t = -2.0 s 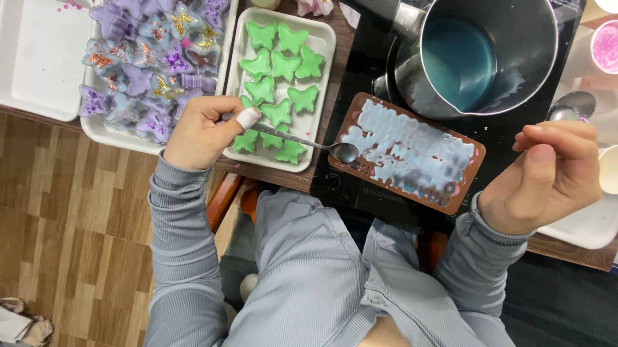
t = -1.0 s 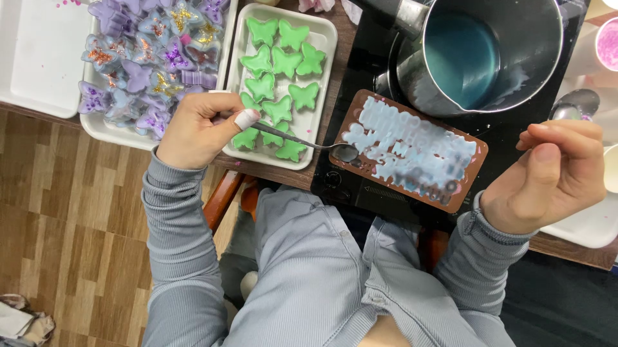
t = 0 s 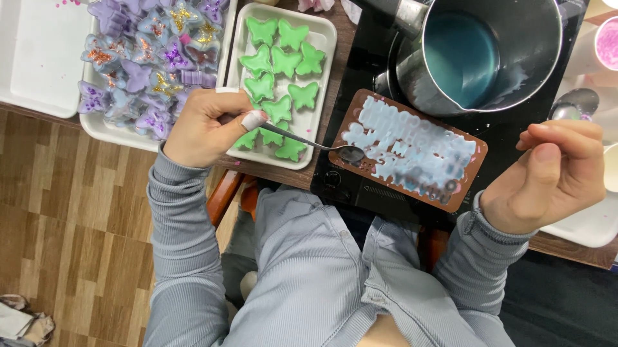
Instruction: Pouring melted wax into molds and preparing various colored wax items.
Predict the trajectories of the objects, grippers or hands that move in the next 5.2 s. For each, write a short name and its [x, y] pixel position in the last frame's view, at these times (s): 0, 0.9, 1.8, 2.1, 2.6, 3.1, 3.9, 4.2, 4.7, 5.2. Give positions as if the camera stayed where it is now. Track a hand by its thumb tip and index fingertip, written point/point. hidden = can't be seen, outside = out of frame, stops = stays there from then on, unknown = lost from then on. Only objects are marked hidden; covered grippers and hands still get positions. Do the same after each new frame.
long metal spoon: [297, 138] [313, 136] [362, 67] [414, 28] [432, 17] [440, 68] [380, 83] [342, 123] [311, 151] [307, 153]
left hand: [263, 116]/[254, 122] [275, 113]/[259, 122] [298, 44]/[287, 81] [370, 1]/[347, 45] [426, 9]/[402, 22] [429, 42]/[401, 63] [323, 62]/[305, 94] [287, 105]/[274, 130] [269, 133]/[258, 152] [273, 137]/[257, 148]

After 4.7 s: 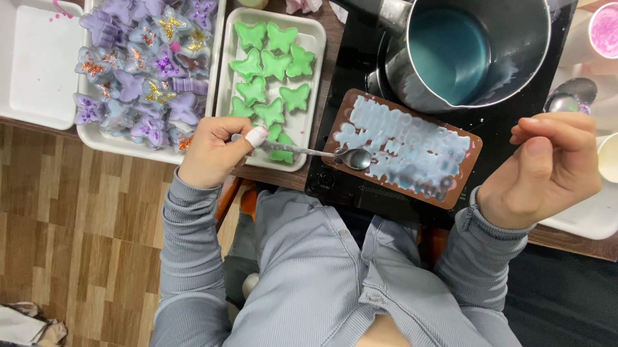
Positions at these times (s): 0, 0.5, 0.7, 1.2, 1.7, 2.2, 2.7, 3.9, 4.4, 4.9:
long metal spoon: [304, 150] [300, 153] [300, 152] [298, 151] [299, 148] [309, 154] [309, 157] [298, 158] [290, 147] [301, 150]
left hand: [261, 134]/[251, 153] [265, 137]/[250, 149] [266, 136]/[250, 147] [264, 136]/[248, 146] [267, 132]/[247, 145] [282, 140]/[262, 151] [286, 141]/[263, 154] [272, 144]/[248, 159] [256, 135]/[236, 156] [274, 138]/[249, 153]

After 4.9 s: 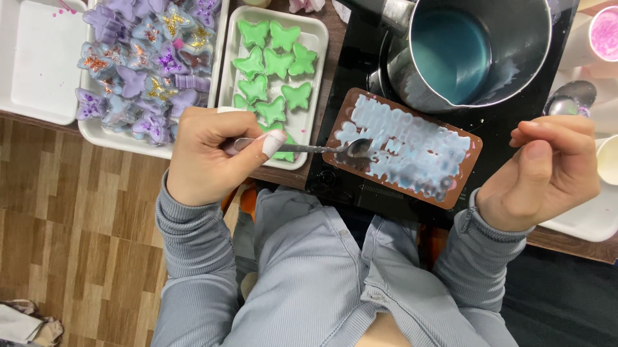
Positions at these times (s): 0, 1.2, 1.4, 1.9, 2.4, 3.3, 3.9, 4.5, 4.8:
long metal spoon: [304, 148] [429, 170] [466, 176] [609, 106] [469, 70] [453, 64] [455, 70] stops
left hand: [277, 137]/[253, 151] [431, 192]/[416, 169] [432, 184]/[438, 152] [501, 109]/[527, 73] [443, 95]/[457, 71] [407, 112]/[409, 93] [371, 136]/[369, 118] [325, 122]/[317, 104] [327, 125]/[318, 108]
right hand: [539, 141]/[528, 132] [399, 172]/[415, 158] [422, 170]/[443, 157] [528, 92]/[565, 83] [447, 101]/[463, 83] [434, 118]/[448, 99] [496, 144]/[512, 139] [476, 164]/[487, 150] [470, 164]/[488, 146]

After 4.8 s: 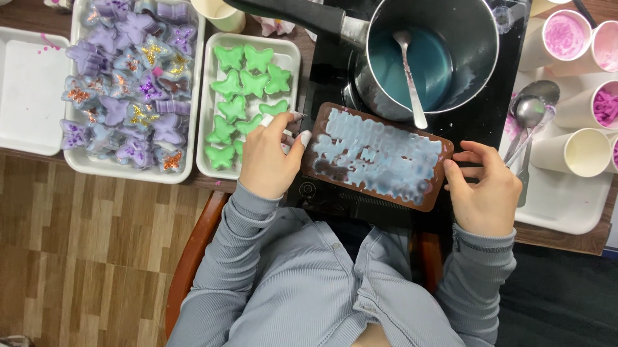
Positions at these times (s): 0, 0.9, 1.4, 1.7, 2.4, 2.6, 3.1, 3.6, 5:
brown silicone mold with blue wax: [378, 157] [371, 154] [369, 152] [369, 152] [364, 157] [363, 158] [362, 156] [360, 152] [193, 151]
left hand: [307, 134]/[298, 119] [301, 132]/[295, 122] [300, 133]/[297, 127] [304, 133]/[298, 129] [300, 134]/[295, 130] [300, 133]/[295, 130] [299, 133]/[294, 131] [294, 133]/[292, 129] [120, 180]/[125, 175]
right hand: [448, 161]/[463, 144] [450, 158]/[462, 136] [447, 157]/[460, 131] [443, 152]/[456, 128] [437, 157]/[447, 132] [438, 155]/[446, 134] [439, 154]/[447, 134] [439, 152]/[447, 132] [264, 102]/[260, 82]

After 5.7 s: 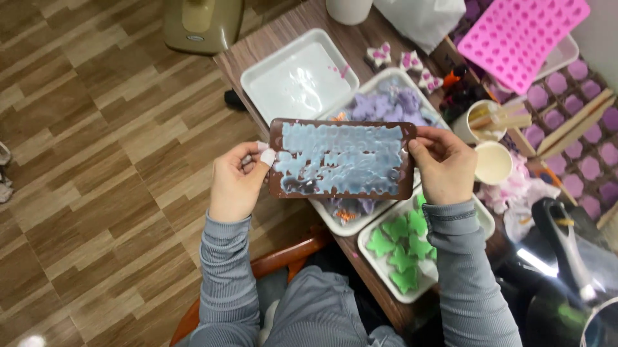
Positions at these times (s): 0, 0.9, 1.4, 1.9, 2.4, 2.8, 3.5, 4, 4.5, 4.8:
brown silicone mold with blue wax: [342, 159] [304, 91] [298, 88] [296, 85] [291, 74] stops
pink silicone mold: [523, 34] [523, 34] [523, 34] [523, 34] [523, 34] [523, 34] [523, 34] [528, 19] [506, 25] [502, 21]
left hand: [270, 155]/[270, 150] [246, 99]/[246, 100] [247, 97]/[245, 98] [247, 93]/[240, 94] [338, 68]/[335, 58] [444, 44]/[438, 33] [460, 46]/[449, 34] [475, 27]/[469, 35] [474, 25]/[476, 27] [469, 20]/[471, 23]
right hand: [413, 144]/[416, 131] [361, 54]/[363, 47] [348, 46]/[348, 42] [344, 48]/[347, 43] [385, 44]/[385, 40] [454, 48]/[460, 40] [471, 54]/[480, 49] [478, 47]/[493, 39] [480, 59]/[483, 50] [509, 62]/[493, 57]

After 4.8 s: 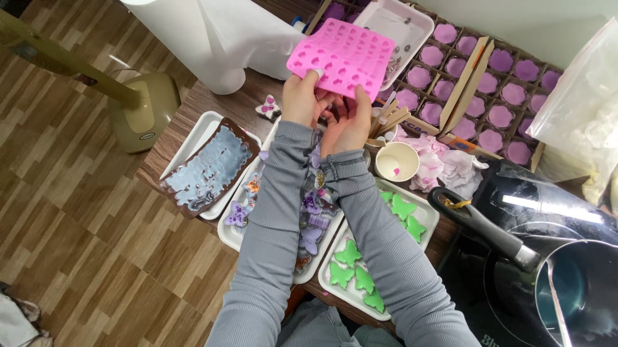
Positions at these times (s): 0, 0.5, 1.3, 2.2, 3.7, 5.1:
pink silicone mold: [342, 58] [338, 70] [325, 86] [291, 203] [452, 331] [451, 346]
left hand: [316, 70]/[322, 67] [310, 90]/[314, 83] [298, 87]/[303, 76] [213, 198]/[220, 177] [422, 297]/[417, 270] [412, 280]/[407, 257]
right hand: [363, 92]/[355, 88] [366, 93]/[362, 75] [347, 106]/[369, 72] [411, 173]/[383, 135] outside outside

